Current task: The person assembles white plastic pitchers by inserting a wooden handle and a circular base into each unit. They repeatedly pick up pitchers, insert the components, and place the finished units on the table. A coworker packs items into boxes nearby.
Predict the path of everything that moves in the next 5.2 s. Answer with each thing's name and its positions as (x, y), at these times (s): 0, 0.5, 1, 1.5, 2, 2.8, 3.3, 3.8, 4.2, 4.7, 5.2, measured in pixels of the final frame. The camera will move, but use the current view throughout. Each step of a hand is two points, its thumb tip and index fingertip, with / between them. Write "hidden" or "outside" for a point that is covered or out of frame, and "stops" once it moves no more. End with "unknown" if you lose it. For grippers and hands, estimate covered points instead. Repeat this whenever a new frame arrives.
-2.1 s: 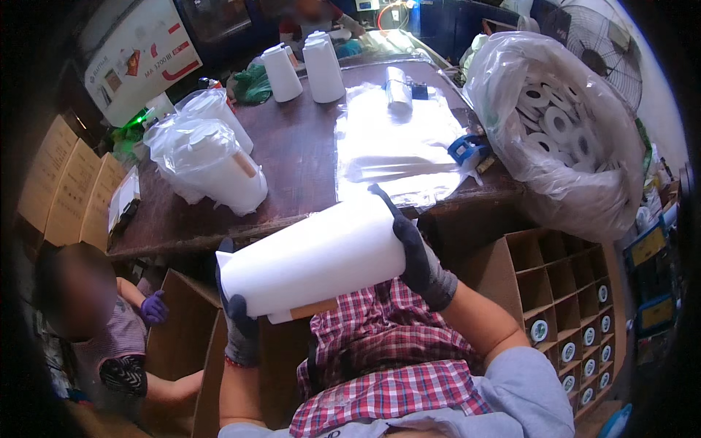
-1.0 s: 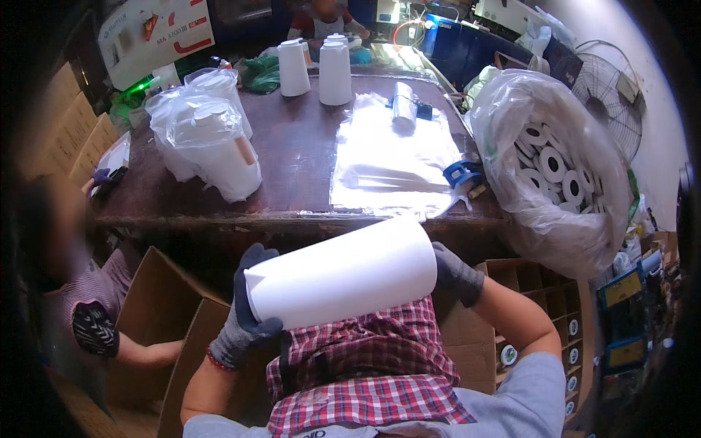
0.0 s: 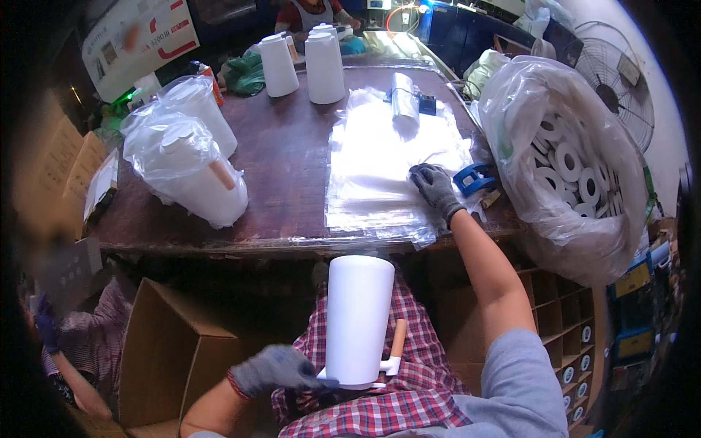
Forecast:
white pitcher with wooden handle: (358, 320) (357, 321) (357, 321) (352, 316) (218, 296) (197, 177) stops
white pitcher with wooden handle: (324, 70) (324, 70) (324, 70) (324, 70) (324, 70) (324, 70) (324, 70) (325, 68) (309, 105) (309, 327) (308, 290)
clear plastic bag: (392, 170) (364, 195) (354, 303) (352, 314) (213, 287) (193, 170) stops
left hand: (325, 388)/(305, 377) (351, 234)/(352, 223) (315, 363)/(311, 356) (378, 373)/(400, 362) (189, 285)/(194, 275) (142, 202)/(132, 194) (316, 73)/(308, 36) (317, 44)/(299, 39) (243, 67)/(231, 51) (271, 274)/(265, 260) (262, 312)/(257, 296)
right hand: (411, 176)/(413, 173) (380, 212)/(373, 208) (404, 330)/(403, 325) (395, 399)/(395, 387) (451, 319)/(440, 314) (513, 306)/(517, 293) (580, 349)/(573, 342) (577, 359)/(585, 358) (570, 352)/(577, 349) (578, 332)/(584, 334) (591, 333)/(599, 330)

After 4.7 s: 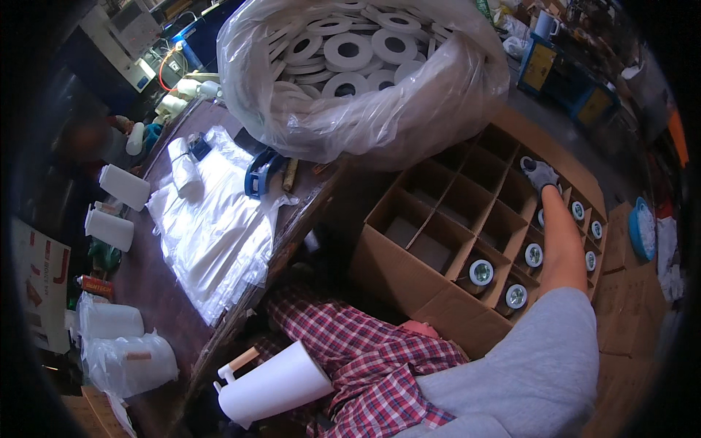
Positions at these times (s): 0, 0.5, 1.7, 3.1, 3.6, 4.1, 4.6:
white pitcher with wooden handle: (276, 385) (263, 355) (271, 398) (274, 386) (281, 384) (285, 383) (285, 378)
silver glass flask liner: (529, 165) (534, 159) (275, 386) (281, 377) (285, 375) (290, 374) (286, 365)
white ring-shaped base: hidden hidden hidden hidden hidden (358, 86) (260, 160)
left hand: (211, 381)/(210, 371) (248, 399)/(239, 390) (236, 429)/(239, 411) (235, 413)/(242, 399) (249, 412)/(252, 397) (246, 412)/(252, 399) (257, 414)/(262, 404)
right hand: (523, 168)/(532, 162) (536, 159)/(543, 149) (285, 389)/(263, 380) (297, 383)/(261, 370) (271, 256)/(249, 235) (367, 85)/(370, 77) (287, 154)/(271, 135)

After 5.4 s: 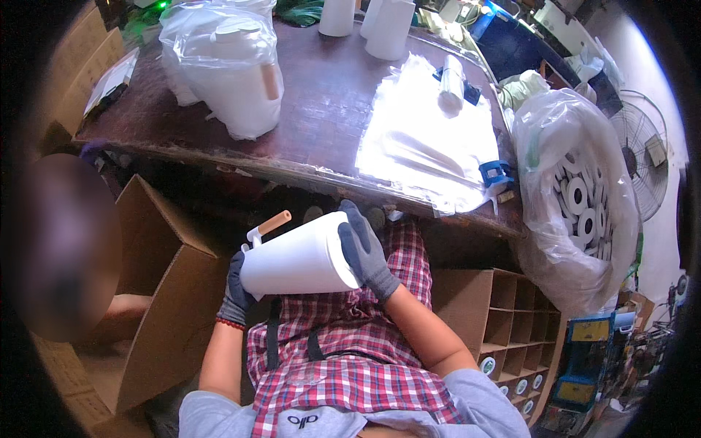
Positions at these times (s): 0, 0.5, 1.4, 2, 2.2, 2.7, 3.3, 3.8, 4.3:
white pitcher with wooden handle: (301, 260) (299, 267) (332, 275) (365, 274) (350, 262) (335, 286) (374, 270) (368, 270) (375, 270)
white ring-shaped base: (348, 251) (351, 266) (408, 260) (451, 264) (417, 255) (370, 280) (456, 253) hidden hidden
left hand: (245, 255)/(259, 250) (226, 247)/(246, 240) (227, 314)/(189, 207) (261, 319)/(224, 201) (210, 268)/(235, 210) (248, 241)/(282, 250) (308, 320)/(279, 235) (346, 233)/(330, 196) (379, 214)/(375, 203)
right hand: (341, 230)/(347, 205) (340, 253)/(339, 192) (368, 212)/(349, 201) (460, 218)/(421, 182) (470, 209)/(435, 172) (403, 301)/(386, 294) (425, 261)/(417, 238) (391, 191)/(387, 196) (447, 156)/(443, 154)

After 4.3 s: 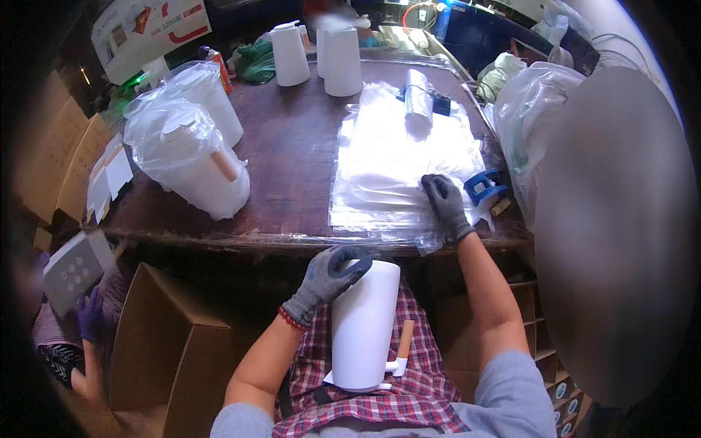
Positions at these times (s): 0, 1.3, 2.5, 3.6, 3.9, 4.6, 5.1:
white pitcher with wooden handle: (364, 325) (354, 324) (239, 149) (184, 162) stops
white pitcher with wooden handle: (342, 62) (342, 62) (342, 62) (330, 62) (302, 134) (312, 326) (308, 334)
clear plastic bag: (403, 175) (360, 318) (238, 141) (181, 156) stops
left hand: (363, 266)/(360, 255) (330, 398)/(332, 388) (259, 212)/(204, 184) (209, 197)/(173, 198) (227, 204)/(181, 196) (265, 284)/(276, 272) (256, 305)/(265, 294)
right hand: (426, 184)/(423, 182) (413, 371)/(401, 348) (278, 150)/(279, 151) (337, 50)/(328, 39) (313, 98)/(291, 88) (474, 353)/(479, 335) (501, 389)/(510, 378)

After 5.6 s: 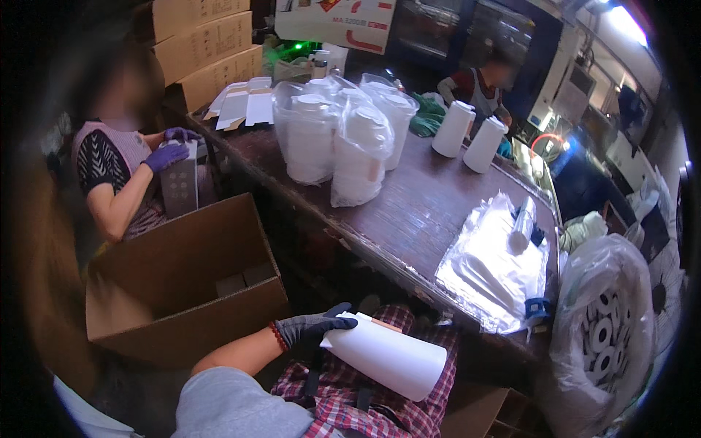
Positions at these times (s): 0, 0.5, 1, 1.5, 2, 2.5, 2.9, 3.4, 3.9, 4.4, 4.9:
white pitcher with wooden handle: (387, 356) (369, 339) (339, 340) (342, 336) (345, 333) (353, 332) (356, 331) (350, 327) (345, 327) (342, 340) (365, 341)
silver glass flask liner: outside (456, 395) (409, 379) (410, 376) (407, 375) (420, 369) (431, 363) (419, 363) (406, 354) (396, 365) hidden
left hand: (356, 321)/(351, 310) (328, 303)/(334, 294) (298, 305)/(302, 289) unknown
right hand: outside (475, 387)/(470, 382) (413, 356)/(401, 347) (390, 354)/(380, 337) (389, 355)/(392, 336) (389, 360)/(397, 339) (428, 364)/(435, 346) (400, 389)/(430, 354) (374, 365)/(397, 326) (372, 377)/(391, 338) (387, 366)/(395, 341)

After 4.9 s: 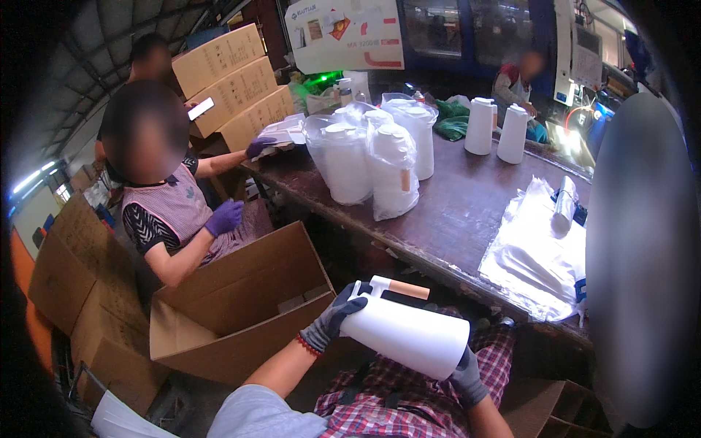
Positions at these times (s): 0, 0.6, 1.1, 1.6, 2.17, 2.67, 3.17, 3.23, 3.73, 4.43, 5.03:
white pitcher with wooden handle: (405, 335) (406, 343) (402, 343) (404, 342) (408, 339) (399, 337) (405, 336) (406, 335) (396, 346) (413, 332) (439, 319)
white ring-shaped base: hidden hidden hidden hidden hidden (475, 335) (445, 339) (447, 337) (434, 347) (475, 334) (508, 321)
left hand: (364, 301)/(373, 288) (368, 309)/(378, 309) (362, 313)/(370, 314) (366, 311)/(374, 313) (368, 309)/(376, 312) (359, 313)/(369, 315) (358, 315)/(368, 315) (359, 315)/(368, 315) (364, 320)/(369, 319) (353, 300)/(376, 297) (372, 320)/(365, 249)
right hand: (436, 364)/(444, 340) (522, 337)/(523, 323) unknown

